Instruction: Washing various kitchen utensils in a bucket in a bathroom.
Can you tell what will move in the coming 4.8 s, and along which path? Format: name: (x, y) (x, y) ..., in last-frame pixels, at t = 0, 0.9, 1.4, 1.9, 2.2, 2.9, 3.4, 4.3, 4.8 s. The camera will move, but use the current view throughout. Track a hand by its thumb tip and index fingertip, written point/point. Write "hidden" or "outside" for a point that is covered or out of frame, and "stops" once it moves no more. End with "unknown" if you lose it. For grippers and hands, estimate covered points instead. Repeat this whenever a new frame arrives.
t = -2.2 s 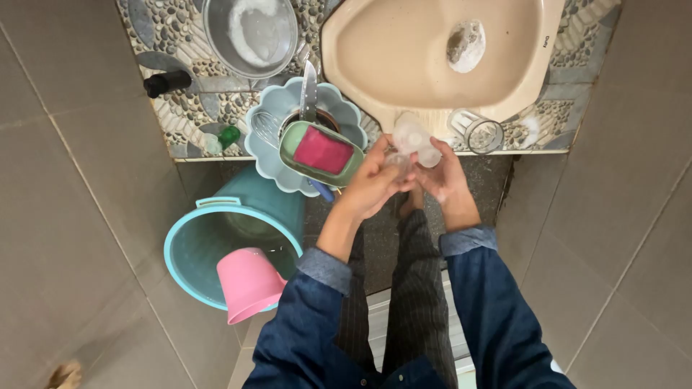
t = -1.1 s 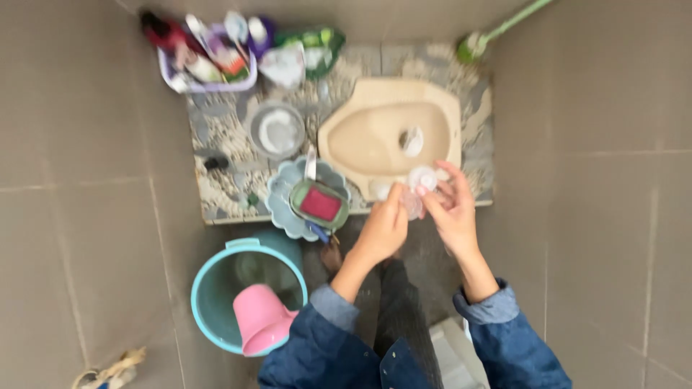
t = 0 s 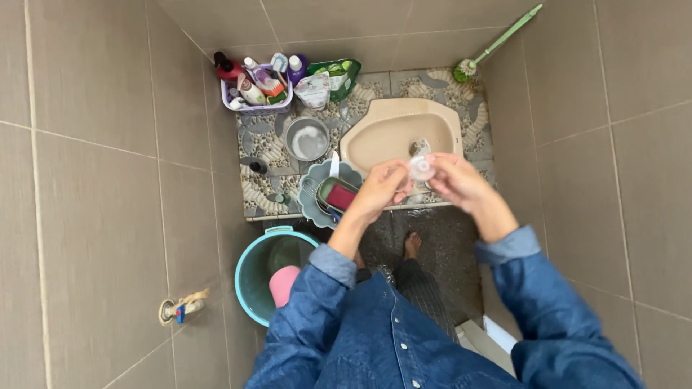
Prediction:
left hand: (407, 170)/(417, 170) (405, 164)/(414, 165) (411, 167)/(419, 169) (413, 156)/(421, 160) (410, 159)/(418, 161) (417, 160)/(426, 161) (423, 163)/(430, 164) (424, 168)/(431, 173) (413, 164)/(421, 164)
right hand: (429, 160)/(420, 167) (410, 159)/(409, 155) (434, 153)/(423, 161) (427, 170)/(435, 153) (427, 186)/(448, 193) (421, 206)/(441, 203) (414, 220)/(429, 214) (444, 159)/(434, 167) (443, 154)/(439, 170)

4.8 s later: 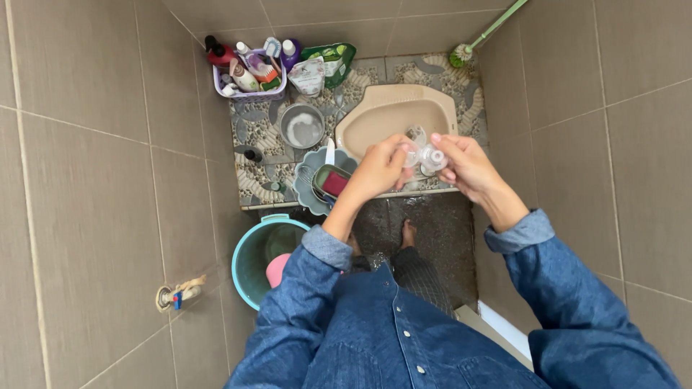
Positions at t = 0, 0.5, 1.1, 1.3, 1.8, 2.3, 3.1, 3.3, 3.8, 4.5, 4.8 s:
clear flip-top bottle cap: (424, 158) (422, 164) (426, 170) (428, 167) (423, 166) (410, 168) (419, 168) (417, 172) stops
left hand: (407, 149)/(415, 148) (407, 172)/(419, 165) (411, 166)/(412, 179) (414, 169)/(423, 173) (411, 164)/(415, 165) (402, 161)/(406, 146) (405, 159)/(419, 148) (406, 157)/(418, 153) (400, 133)/(424, 149) (384, 130)/(426, 156) (388, 132)/(428, 160)
right hand: (437, 137)/(432, 153) (437, 141)/(435, 157) (431, 147)/(428, 164) (440, 144)/(435, 163) (438, 143)/(429, 160) (432, 167)/(415, 173) (441, 163)/(421, 169) (438, 167)/(418, 171) (443, 165)/(422, 171) (419, 223)/(433, 221) (413, 235)/(429, 228)

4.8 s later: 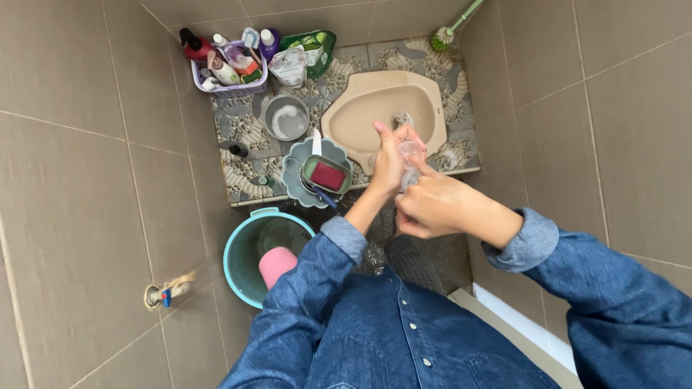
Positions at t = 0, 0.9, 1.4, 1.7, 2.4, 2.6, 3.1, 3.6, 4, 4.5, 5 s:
clear flip-top bottle cap: (410, 164) (416, 171) (416, 168) (424, 190) (416, 173) (419, 172) (410, 155) (410, 131) (402, 124) (385, 158) (379, 167)
left hand: (375, 123)/(417, 148) (406, 166)/(415, 158) (410, 169)/(410, 157) (414, 172)/(412, 166) (404, 165)/(404, 153) (406, 164)/(407, 154) (392, 159)/(398, 150) (397, 130)/(405, 126) (386, 122)/(389, 120) (384, 156)/(373, 153) (383, 170)/(376, 169)
right hand: (405, 226)/(420, 218) (415, 165)/(419, 160) (410, 167)/(411, 171) (412, 184)/(402, 177) (420, 174)/(411, 177) (427, 163)/(415, 177) (431, 153)/(417, 153) (429, 128)/(419, 128) (412, 119)/(410, 120) (393, 160)/(390, 155) (385, 170)/(384, 154)

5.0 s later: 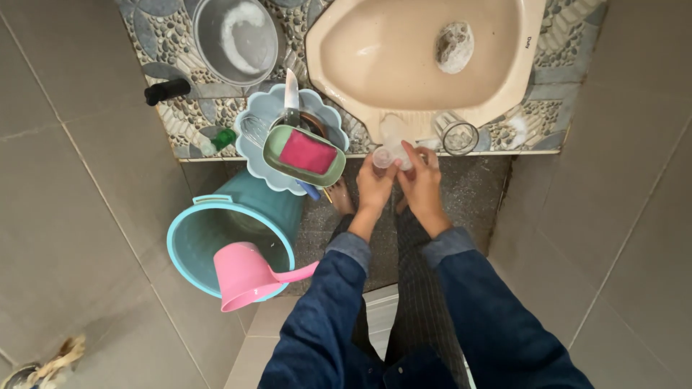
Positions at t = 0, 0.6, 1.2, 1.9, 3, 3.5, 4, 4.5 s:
clear flip-top bottle cap: (391, 158) (428, 164) outside hidden hidden hidden hidden hidden
translucent plastic bottle: (394, 131) (405, 146) (452, 227) (510, 299) (463, 312) (473, 316) (516, 320) (578, 323)
left hand: (398, 162)/(386, 152) (377, 166)/(367, 159) (353, 338)/(343, 287) outside outside outside outside outside
right hand: (399, 170)/(404, 141) (413, 166)/(428, 146) outside unknown

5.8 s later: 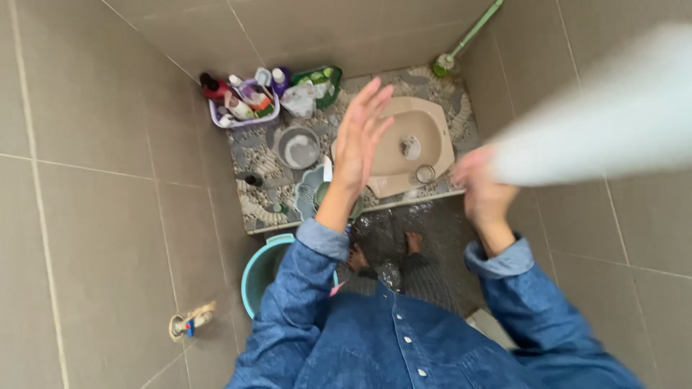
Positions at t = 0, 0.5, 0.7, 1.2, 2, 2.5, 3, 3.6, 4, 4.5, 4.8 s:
clear flip-top bottle cap: hidden hidden hidden (444, 196) (420, 213) (400, 226) (452, 168) (387, 197) (375, 194) (368, 191) (365, 170)
translucent plastic bottle: (605, 124) (460, 87) (575, 95) (538, 123) (395, 168) (429, 176) (557, 113) (444, 147) (405, 163) (360, 160) (346, 148)
left hand: (362, 111)/(377, 80) (411, 131)/(399, 89) (308, 63)/(344, 29) (316, 85)/(374, 70) (378, 143)/(395, 105) (427, 123)/(444, 108) (362, 140)/(375, 125) (430, 205)/(406, 169) (381, 187)/(372, 189) (376, 189)/(368, 193) (368, 190)/(361, 188)
right hand: (492, 158)/(498, 154) (435, 160)/(434, 160) (437, 174)/(439, 170) (436, 182)/(437, 181) (426, 240)/(419, 236) (419, 168)/(479, 110) (621, 83)/(601, 68) (490, 126)/(500, 118) (444, 155)/(443, 161) (370, 177)/(368, 182) (358, 162)/(361, 163)

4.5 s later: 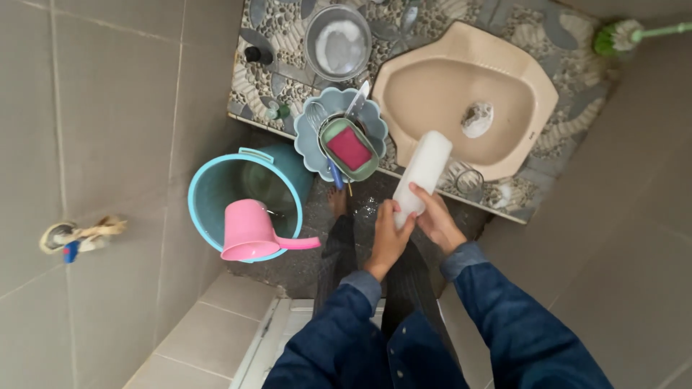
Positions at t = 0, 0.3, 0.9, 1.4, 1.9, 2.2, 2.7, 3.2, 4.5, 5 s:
clear flip-top bottle cap: (400, 219) (418, 164) (400, 100) (389, 88) (379, 84) hidden hidden hidden hidden hidden
translucent plastic bottle: (423, 175) (414, 117) (400, 58) (396, 56) (375, 54) (375, 54) (375, 54) (375, 54) hidden hidden
dark pink sponge: (349, 149) (349, 149) (349, 149) (349, 149) (349, 149) (349, 149) (352, 126) (363, 128) (333, 181) (316, 175)
pink water dipper: (250, 230) (250, 230) (250, 230) (250, 230) (250, 230) (250, 230) (250, 230) (253, 204) (256, 184) (264, 201)
left hand: (414, 213)/(399, 209) (401, 189)/(394, 179) (383, 171)/(385, 166) (379, 168)/(382, 166) (381, 186)/(383, 184) (354, 204)/(357, 201) (308, 239)/(312, 237) (301, 223)/(304, 225) (286, 221)/(279, 217) (297, 235)/(286, 227)
right hand: (417, 184)/(409, 183) (415, 137)/(418, 136) (401, 87)/(405, 85) (398, 78)/(404, 72) (464, 171)/(473, 161) (396, 176)/(398, 169) (348, 144)/(357, 114) (355, 134)/(367, 117) (331, 168)/(322, 175) (308, 161)/(305, 161)

